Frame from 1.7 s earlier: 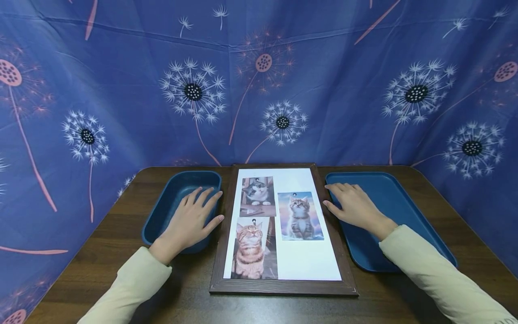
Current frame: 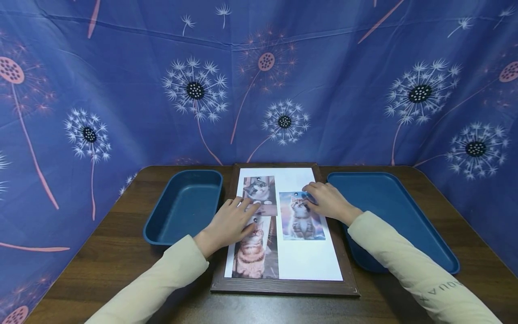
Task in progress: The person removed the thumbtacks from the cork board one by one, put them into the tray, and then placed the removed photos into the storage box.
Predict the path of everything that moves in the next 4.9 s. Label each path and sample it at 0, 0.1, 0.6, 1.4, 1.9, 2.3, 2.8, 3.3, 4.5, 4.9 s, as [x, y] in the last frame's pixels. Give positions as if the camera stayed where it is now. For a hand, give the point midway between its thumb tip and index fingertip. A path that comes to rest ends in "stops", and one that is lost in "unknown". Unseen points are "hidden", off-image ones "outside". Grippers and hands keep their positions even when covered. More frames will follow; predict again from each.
left hand: [262, 215] [264, 216] [274, 216] [285, 212] [289, 213] [292, 216] [292, 219] stops
right hand: [309, 198] [308, 198] [304, 197] [300, 195] stops

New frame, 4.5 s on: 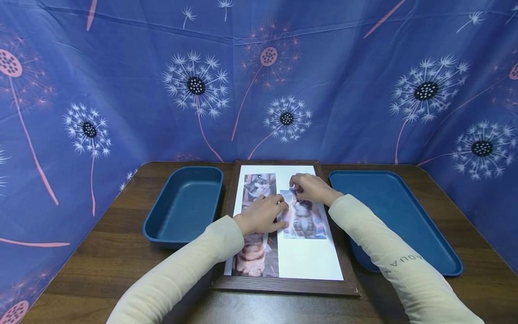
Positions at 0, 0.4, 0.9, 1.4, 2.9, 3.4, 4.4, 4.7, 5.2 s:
right hand: [299, 193] [302, 190] [313, 188] [328, 187] [351, 193] [352, 193] [335, 191] [328, 193] [318, 197]

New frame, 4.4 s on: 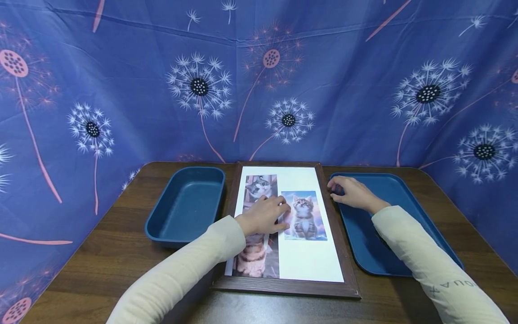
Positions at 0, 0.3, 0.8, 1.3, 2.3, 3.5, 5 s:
right hand: [336, 193] [329, 195] [320, 198] [317, 199] stops

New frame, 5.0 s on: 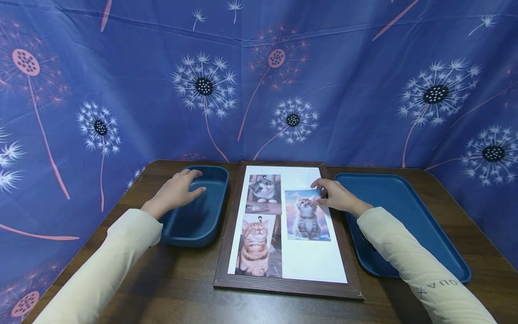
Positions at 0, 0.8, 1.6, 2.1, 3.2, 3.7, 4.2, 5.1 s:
pastel kitten photo: [307, 214] [307, 214] [307, 212] [306, 212] [306, 207] [303, 203] [294, 202] [272, 202]
left hand: [207, 183] [181, 181] [171, 189] stops
right hand: [319, 196] [319, 195] [320, 194] [321, 191] [323, 183] [319, 181] [310, 180] [288, 179]

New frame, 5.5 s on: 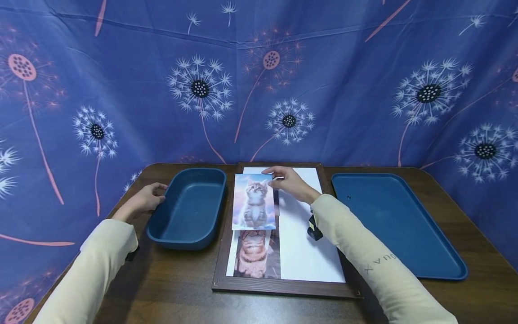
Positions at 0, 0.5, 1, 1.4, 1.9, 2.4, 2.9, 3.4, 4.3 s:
pastel kitten photo: [254, 202] [234, 206] [220, 207] [208, 206] [203, 206] [203, 209] [197, 216] stops
right hand: [270, 178] [250, 179] [236, 180] [228, 180] [222, 180] [220, 182] [221, 186] [221, 186] [238, 180]

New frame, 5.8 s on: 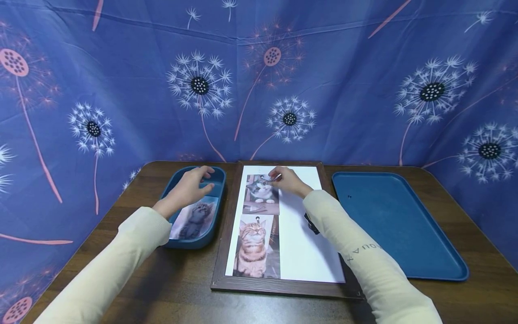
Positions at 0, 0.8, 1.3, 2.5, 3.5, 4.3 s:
left hand: [217, 179] [242, 187] [251, 196] [255, 207] stops
right hand: [275, 180] [275, 182] [273, 181] [266, 177] [264, 175] [264, 173]

